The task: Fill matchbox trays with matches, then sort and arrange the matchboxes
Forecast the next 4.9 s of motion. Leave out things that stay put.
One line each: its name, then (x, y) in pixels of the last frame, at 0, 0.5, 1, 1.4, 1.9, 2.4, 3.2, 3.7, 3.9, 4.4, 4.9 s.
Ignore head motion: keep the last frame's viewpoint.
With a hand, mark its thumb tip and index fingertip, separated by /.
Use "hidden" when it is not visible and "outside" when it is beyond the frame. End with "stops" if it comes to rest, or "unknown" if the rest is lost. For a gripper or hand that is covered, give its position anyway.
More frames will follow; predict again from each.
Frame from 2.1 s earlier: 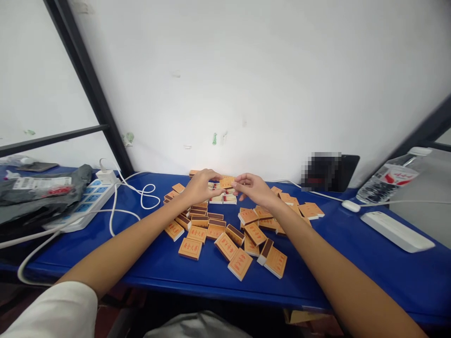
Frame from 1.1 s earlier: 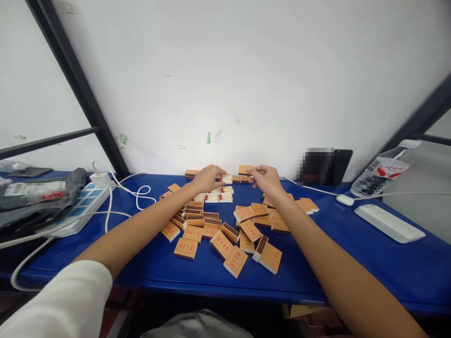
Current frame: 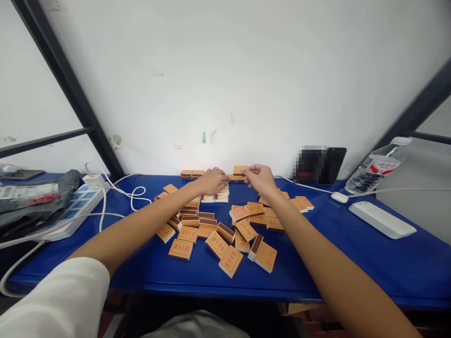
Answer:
orange matchbox sleeve: (240, 170) (241, 170) (241, 171) (242, 170) (241, 171) (242, 171) (234, 172) (215, 168) (213, 171) (213, 170) hidden
left hand: (226, 185)/(229, 185) (215, 184)/(230, 189) (216, 180)/(231, 182) (214, 182)/(229, 183) (215, 184)/(229, 189) (214, 182)/(230, 186) (230, 180)/(232, 166) (215, 171)/(216, 166) (212, 176)/(212, 172) (211, 173)/(213, 176) (222, 185)/(224, 183)
right hand: (241, 171)/(245, 172) (242, 171)/(245, 173) (242, 172)/(245, 173) (243, 172)/(246, 173) (244, 172)/(246, 173) (243, 172)/(246, 173) (235, 171)/(240, 174) (234, 172)/(236, 175) (233, 171)/(236, 175) (230, 189)/(232, 188) (238, 216)/(238, 210)

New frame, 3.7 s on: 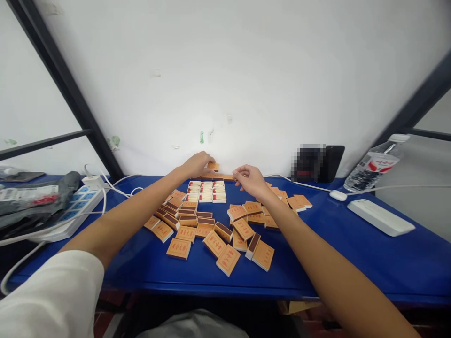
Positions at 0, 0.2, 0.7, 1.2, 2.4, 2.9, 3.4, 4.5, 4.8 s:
orange matchbox sleeve: (213, 167) (212, 171) (211, 169) hidden hidden (206, 174) stops
orange matchbox sleeve: (237, 212) (237, 212) (237, 212) (236, 210) (217, 182) (230, 173) stops
white tray of matches: hidden hidden hidden hidden (204, 185) (202, 176) (183, 185) stops
left hand: (213, 170)/(214, 166) (210, 175)/(211, 172) (209, 172)/(212, 175) (220, 185)/(222, 182) (213, 189)/(212, 179) (204, 183)/(202, 173) (180, 181)/(181, 182) (184, 182)/(184, 184) (184, 190)/(181, 190)
right hand: (232, 171)/(234, 174) (231, 170)/(234, 175) (228, 188)/(230, 187) (236, 215)/(236, 209) (215, 182)/(222, 185) (230, 173)/(233, 178) stops

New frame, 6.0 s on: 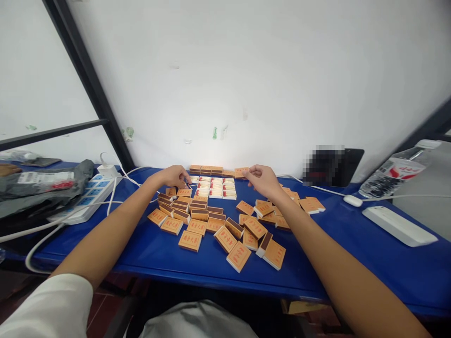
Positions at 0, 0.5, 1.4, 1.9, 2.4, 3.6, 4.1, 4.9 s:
orange matchbox sleeve: (240, 173) (240, 173) (239, 174) (240, 173) (234, 167) (221, 169) (218, 169) (217, 168)
left hand: (187, 189)/(189, 185) (190, 188)/(188, 189) (194, 175)/(193, 178) (197, 176)/(195, 179) (190, 168)/(189, 167) (197, 170)/(189, 180) (197, 168)/(193, 173) (196, 164)/(192, 160)
right hand: (242, 172)/(247, 177) (241, 172)/(246, 176) (240, 172)/(246, 177) (241, 172)/(246, 177) (238, 166)/(244, 167) (226, 173)/(235, 170) (220, 175)/(228, 168) (242, 179)/(246, 174)

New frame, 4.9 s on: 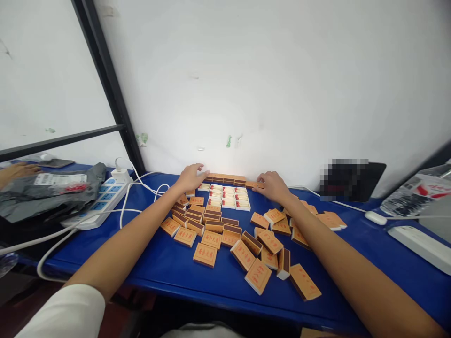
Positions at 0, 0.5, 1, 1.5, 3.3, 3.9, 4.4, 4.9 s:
orange matchbox sleeve: hidden hidden hidden hidden (255, 184) (262, 184) (260, 189) (245, 181)
left hand: (208, 171)/(204, 166) (210, 179)/(204, 177) stops
right hand: (254, 188)/(258, 183) (247, 185)/(253, 181) (244, 184)/(249, 182) (241, 184)/(245, 182) (249, 186)/(252, 186) (256, 186)/(260, 181) (258, 192)/(263, 188) (245, 186)/(247, 181)

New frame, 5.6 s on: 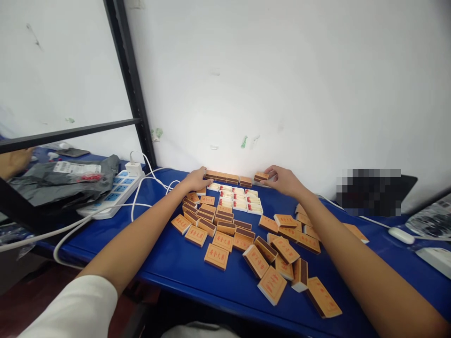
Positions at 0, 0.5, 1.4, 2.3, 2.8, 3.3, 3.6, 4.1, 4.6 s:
orange matchbox sleeve: (261, 177) (215, 168) stops
orange matchbox sleeve: (268, 224) (268, 224) (268, 224) (268, 224) (268, 224) (265, 217) (253, 203) (250, 192) (260, 187)
white tray of matches: hidden hidden hidden hidden hidden hidden (245, 201) (240, 193) (233, 188)
right hand: (260, 182)/(264, 176) (216, 174)/(221, 168) (254, 180)/(258, 180) (247, 181)/(250, 177) (261, 204)/(266, 201) (270, 226)/(272, 218) (256, 209)/(255, 200) (256, 193)/(256, 194) (263, 184)/(266, 193)

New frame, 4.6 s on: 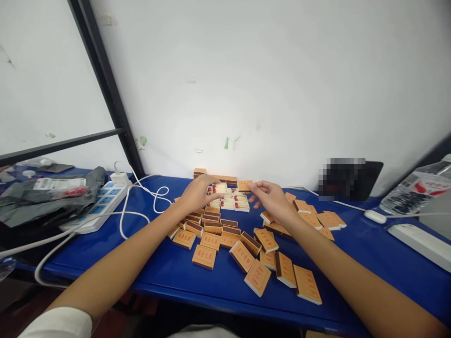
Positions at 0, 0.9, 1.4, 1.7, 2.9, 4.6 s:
orange matchbox sleeve: (245, 186) (254, 185) (251, 185) (231, 177) (210, 174) (210, 174)
white tray of matches: (218, 189) (201, 191) (202, 192) (201, 195) (201, 195) hidden
orange matchbox with matches: (266, 239) (266, 239) (266, 239) (266, 239) (266, 239) (235, 195)
left hand: (223, 194)/(221, 184) (202, 196)/(201, 191) (204, 197)/(203, 192) (199, 185)/(196, 186) (198, 170)/(191, 161) (238, 204)/(235, 192)
right hand: (246, 183)/(250, 191) (254, 182)/(259, 189) (253, 184)/(256, 189) (234, 175)/(237, 181) (271, 247)/(256, 226) (241, 194)/(245, 199)

